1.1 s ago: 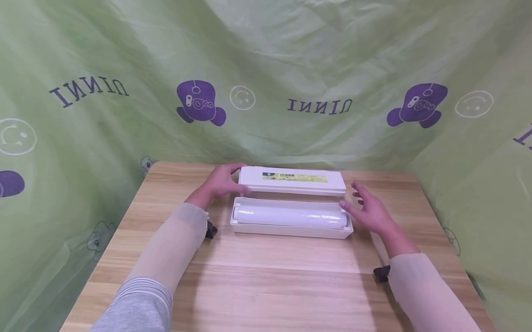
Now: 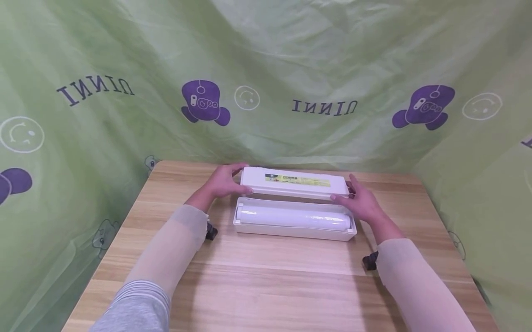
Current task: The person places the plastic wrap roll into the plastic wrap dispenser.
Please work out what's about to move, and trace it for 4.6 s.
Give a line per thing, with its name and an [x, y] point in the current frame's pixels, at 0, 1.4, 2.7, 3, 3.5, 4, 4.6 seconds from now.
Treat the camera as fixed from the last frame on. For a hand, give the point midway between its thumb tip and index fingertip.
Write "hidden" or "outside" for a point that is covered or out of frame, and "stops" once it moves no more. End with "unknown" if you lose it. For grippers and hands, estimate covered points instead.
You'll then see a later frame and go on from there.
white dispenser lid with yellow-green label: [295, 182] [297, 184] [296, 195] [296, 196] [297, 200] [296, 202] [296, 207]
left hand: [250, 178] [248, 182] [246, 195] [246, 196] [246, 199] [246, 203] [246, 207]
right hand: [344, 184] [347, 187] [347, 200] [348, 202] [347, 205] [348, 209] [347, 214]

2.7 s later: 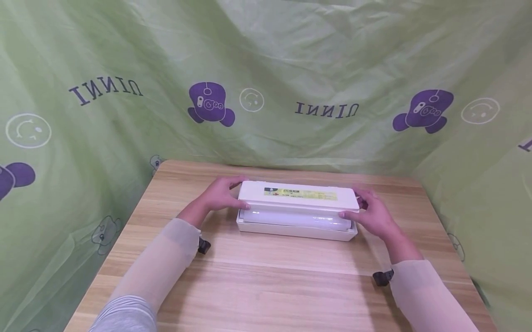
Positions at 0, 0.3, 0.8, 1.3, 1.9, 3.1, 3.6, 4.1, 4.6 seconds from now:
white dispenser lid with yellow-green label: [298, 195] [299, 196] [299, 199] [299, 202] [298, 206] [298, 209] stops
left hand: [249, 194] [249, 195] [249, 198] [249, 202] [249, 206] [248, 207] [247, 209] [249, 212] [249, 213]
right hand: [348, 201] [349, 202] [348, 206] [349, 209] [348, 214] [349, 216] stops

